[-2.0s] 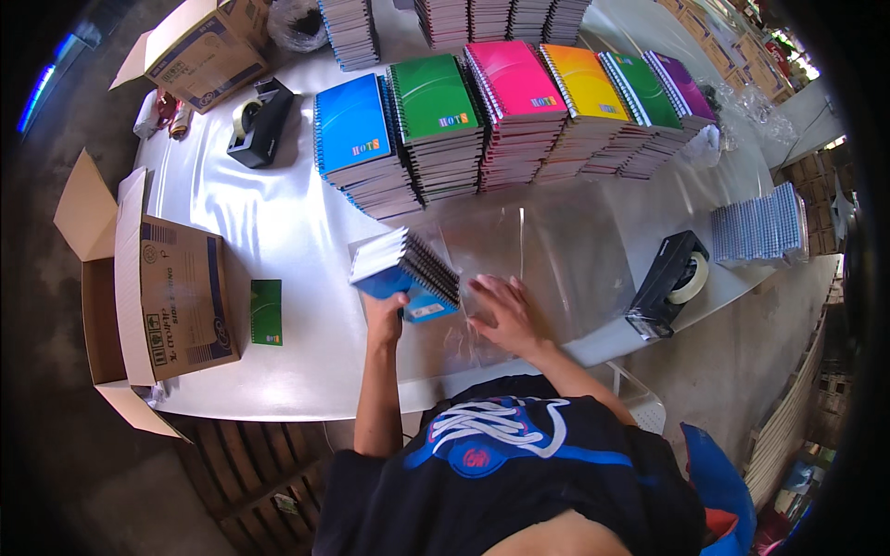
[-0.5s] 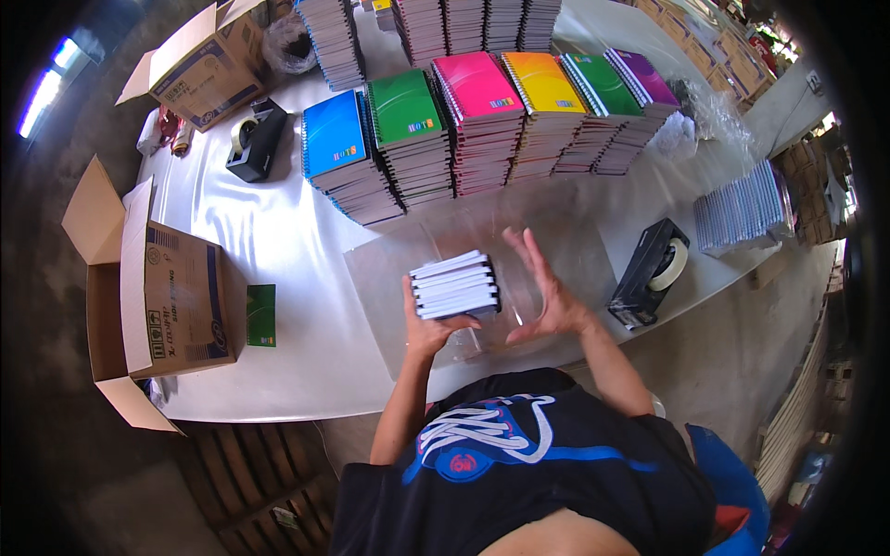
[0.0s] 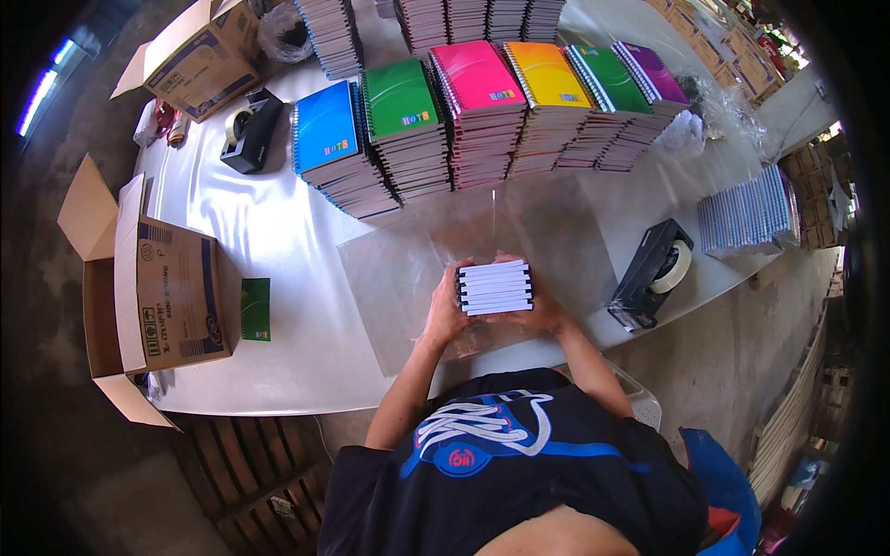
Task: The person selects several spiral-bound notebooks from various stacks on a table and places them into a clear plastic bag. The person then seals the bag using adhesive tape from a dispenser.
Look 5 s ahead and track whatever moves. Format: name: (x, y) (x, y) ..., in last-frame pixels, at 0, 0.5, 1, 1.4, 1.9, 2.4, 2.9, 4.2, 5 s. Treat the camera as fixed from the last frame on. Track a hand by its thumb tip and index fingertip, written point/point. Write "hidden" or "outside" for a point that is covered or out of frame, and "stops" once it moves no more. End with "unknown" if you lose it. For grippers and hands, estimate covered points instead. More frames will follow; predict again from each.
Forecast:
bundle of small spiral notebooks: (495, 288) (503, 267) (546, 246) (513, 243) (503, 256) (499, 253) (501, 252) stops
clear plastic wrapping sheet: (480, 278) (480, 278) (483, 284) (481, 280) (496, 280) (497, 274) (505, 272) (507, 274) (509, 260)
left hand: (493, 309)/(466, 259) (500, 311)/(461, 250) (451, 305)/(438, 274) (454, 302)/(423, 259) (459, 307)/(436, 259) (508, 291)/(481, 221) (511, 275)/(463, 208) (515, 283)/(529, 233) (511, 276)/(523, 246)
right hand: (492, 320)/(501, 260) (508, 296)/(512, 252) (556, 251)/(548, 241) (520, 247)/(514, 240) (505, 259)/(503, 253) (500, 264)/(499, 246) (499, 258)/(531, 222) (542, 283)/(550, 285) (530, 190)/(519, 155)

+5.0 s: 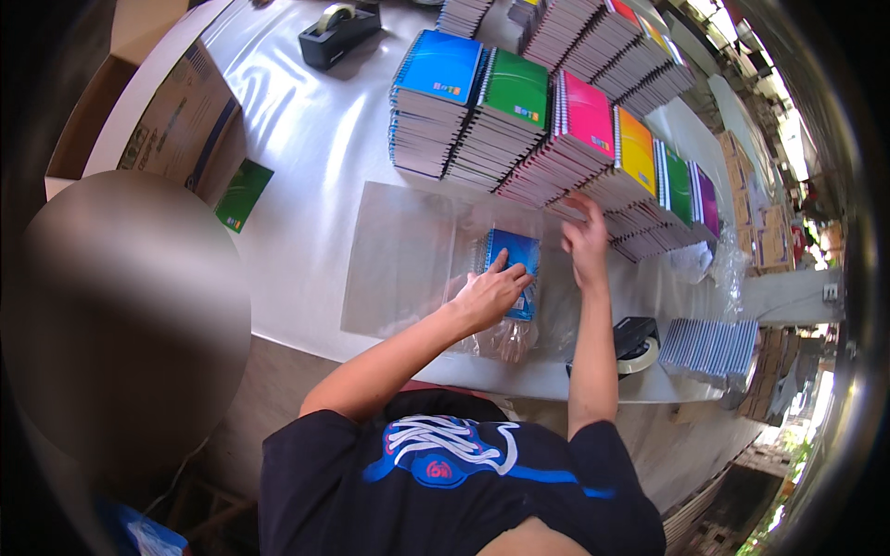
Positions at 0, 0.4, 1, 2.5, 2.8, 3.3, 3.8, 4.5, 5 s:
bundle of small spiral notebooks: (512, 272) (514, 277) (509, 277) (508, 281) (505, 279) (505, 277) (505, 281) (509, 294) (518, 295)
clear plastic wrapping sheet: (513, 279) (510, 291) (509, 291) (505, 290) (502, 290) (502, 288) (504, 291) (510, 297) (518, 297)
strip of clear tape: hidden hidden hidden (601, 403) (588, 410) (512, 279) (510, 276) hidden hidden
left hand: (505, 294)/(529, 275) (503, 303)/(516, 260) (519, 315)/(521, 247) (511, 291)/(512, 247) (507, 288)/(510, 244) (506, 289)/(513, 243) (506, 292)/(503, 235) (512, 345)/(475, 246) (478, 318)/(508, 306)
right hand: (563, 232)/(570, 199) (539, 280)/(525, 260) (520, 284)/(512, 256) (610, 393)/(602, 393) (590, 415)/(588, 409) (517, 279)/(515, 285) (519, 282)/(547, 279) (485, 322)/(552, 269) (507, 333)/(543, 302)

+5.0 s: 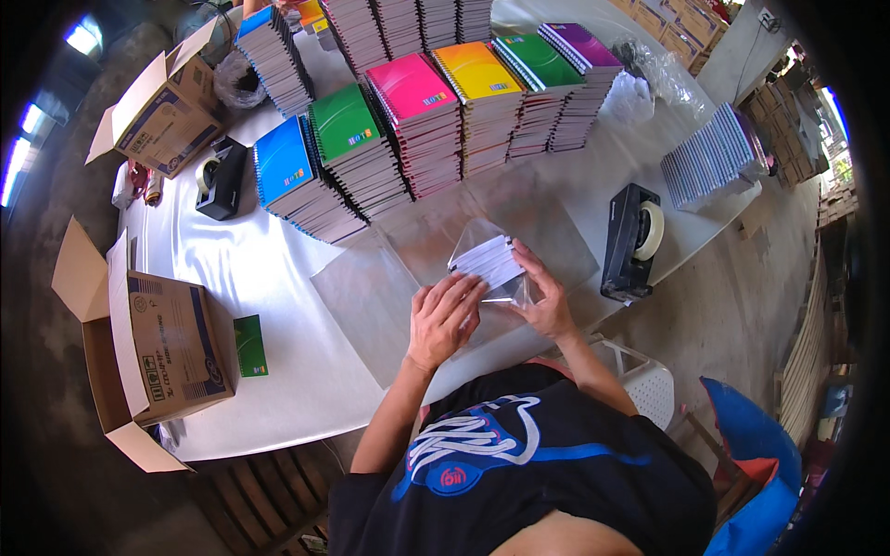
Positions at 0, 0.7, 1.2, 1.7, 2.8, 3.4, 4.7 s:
strip of clear tape: hidden hidden (640, 273) (653, 302) (484, 255) hidden hidden
left hand: (472, 308)/(482, 284) (484, 331)/(486, 269) (465, 335)/(489, 276) (459, 330)/(489, 280) (479, 270)/(469, 256) (443, 226)/(450, 201) (480, 264)/(478, 233)
right hand: (505, 302)/(511, 256) (514, 296)/(499, 269) (646, 271)/(638, 279) (647, 301)/(648, 293) (501, 281)/(494, 260) (494, 280)/(475, 242) (494, 259)/(492, 246)

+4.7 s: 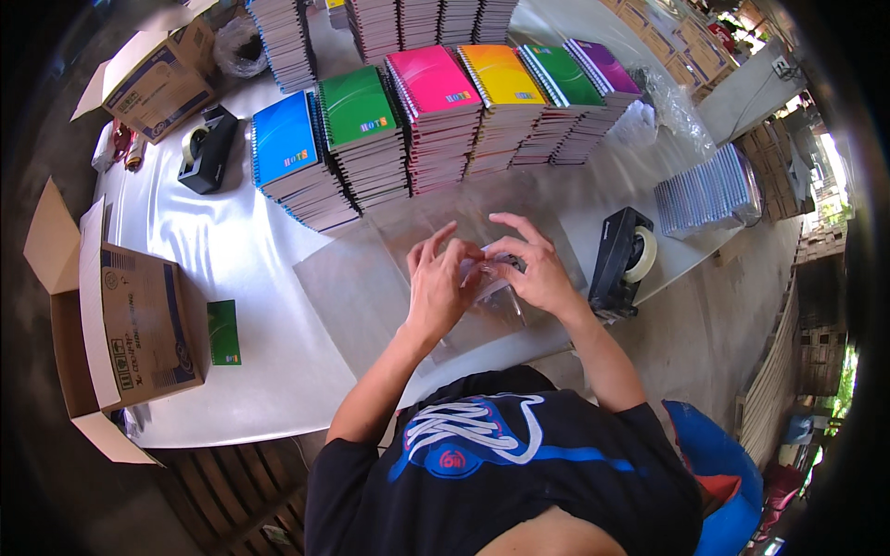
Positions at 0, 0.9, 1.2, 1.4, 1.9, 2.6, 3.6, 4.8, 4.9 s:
bundle of small spiral notebooks: (481, 274) (485, 271) (483, 274) (483, 271) (485, 271) (485, 260) (459, 283) stops
clear plastic wrapping sheet: (481, 277) (484, 273) (483, 275) (482, 272) (485, 272) (485, 264) (463, 292) (470, 288) (460, 288)
strip of clear tape: hidden (633, 294) (617, 324) (619, 322) (487, 284) hidden hidden hidden hidden
left hand: (479, 272)/(482, 240) (473, 298)/(492, 291) (474, 298)/(492, 292) (474, 298)/(485, 288) (474, 300)/(479, 286) (499, 277)/(493, 218) (448, 332)/(442, 303) (410, 330)/(389, 269) (407, 328)/(405, 286)
right hand: (493, 268)/(492, 255) (640, 295)/(629, 293) (619, 333)/(619, 322) (625, 331)/(625, 323) (490, 284)/(479, 306) (445, 358)/(459, 357) (510, 299)/(514, 291) (500, 329)/(513, 284) (488, 333)/(485, 295)

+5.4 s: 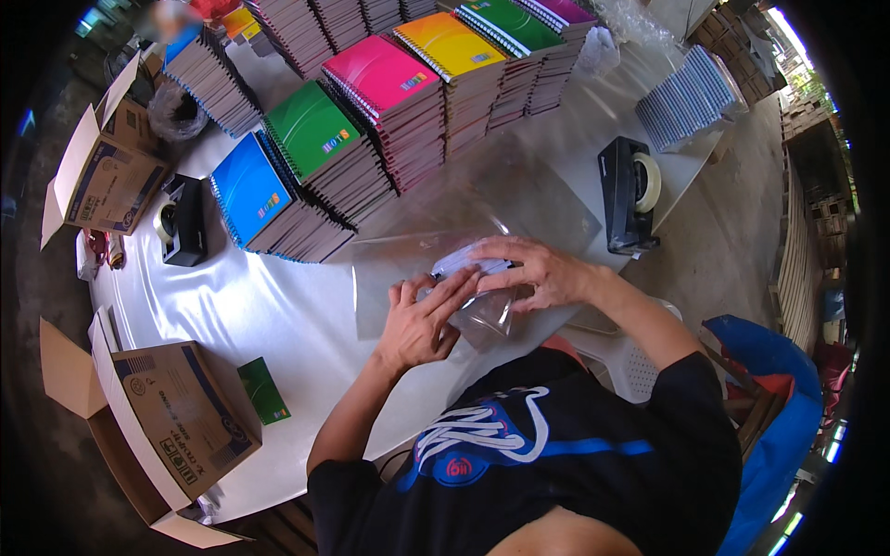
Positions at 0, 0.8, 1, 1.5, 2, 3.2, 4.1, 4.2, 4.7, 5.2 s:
bundle of small spiral notebooks: (471, 270) (464, 262) (467, 266) (460, 266) (457, 255) (462, 260) (464, 262) (468, 259) (467, 262) (474, 263)
clear plastic wrapping sheet: (478, 282) (468, 271) (470, 273) (464, 274) (460, 263) (468, 268) (465, 263) (468, 259) (467, 263) (474, 264)
strip of clear tape: hidden hidden hidden hidden hidden (632, 239) (473, 264) hidden hidden hidden
left hand: (443, 327)/(474, 279) (425, 315)/(461, 277) (410, 334)/(414, 291) (425, 318)/(465, 271) (415, 314)/(457, 265) (422, 332)/(480, 275) (481, 295)/(475, 271) (488, 281)/(479, 264) (492, 274)/(449, 248) (461, 252)/(397, 222)
right hand: (515, 311)/(480, 293) (490, 202)/(479, 175) (521, 269)/(488, 259) (511, 287)/(473, 290) (442, 173)/(432, 159) (630, 237)/(627, 220) (486, 268)/(466, 248) (485, 262)/(463, 206) (488, 278)/(461, 178) (471, 251)/(459, 236)

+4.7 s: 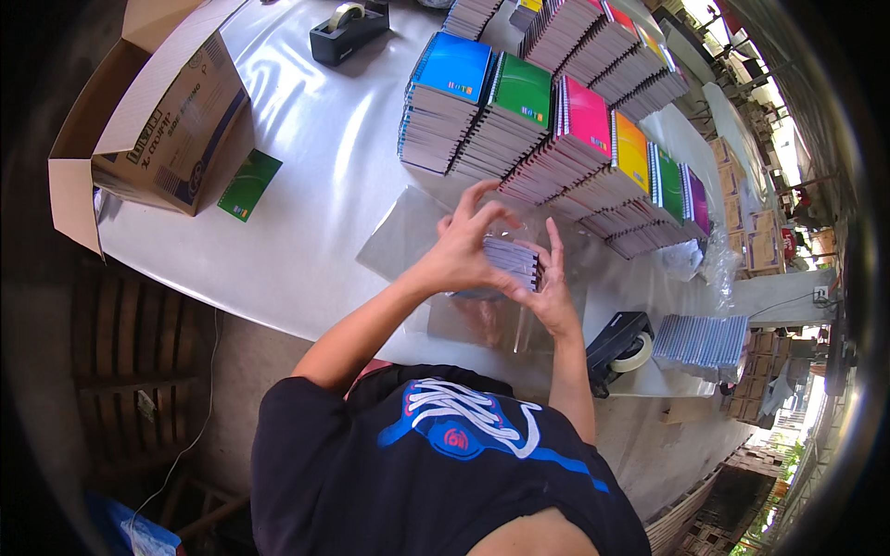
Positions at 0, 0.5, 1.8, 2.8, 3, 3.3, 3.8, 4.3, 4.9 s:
bundle of small spiral notebooks: (503, 265) (499, 274) (494, 274) (503, 279) (503, 278) (506, 279) (503, 285) (531, 295) (775, 381)
clear plastic wrapping sheet: (503, 265) (499, 274) (494, 274) (503, 279) (503, 278) (506, 279) (503, 285) (531, 295) (775, 381)
strip of clear tape: hidden hidden hidden (598, 393) (579, 405) (550, 331) (492, 300) hidden hidden
left hand: (516, 286)/(510, 242) (505, 256)/(492, 196) (470, 300)/(488, 285) (473, 296)/(493, 291) (472, 294)/(491, 290) (477, 295)/(497, 290) (462, 304)/(497, 276) (506, 320)/(540, 302) (710, 361)/(717, 302)
right hand: (503, 290)/(553, 220) (508, 264)/(508, 250) (503, 305)/(505, 273) (593, 414)/(591, 400) (580, 422)/(584, 419) (551, 330)/(526, 333) (492, 299)/(474, 315) (551, 343)/(532, 329) (784, 402)/(783, 387)

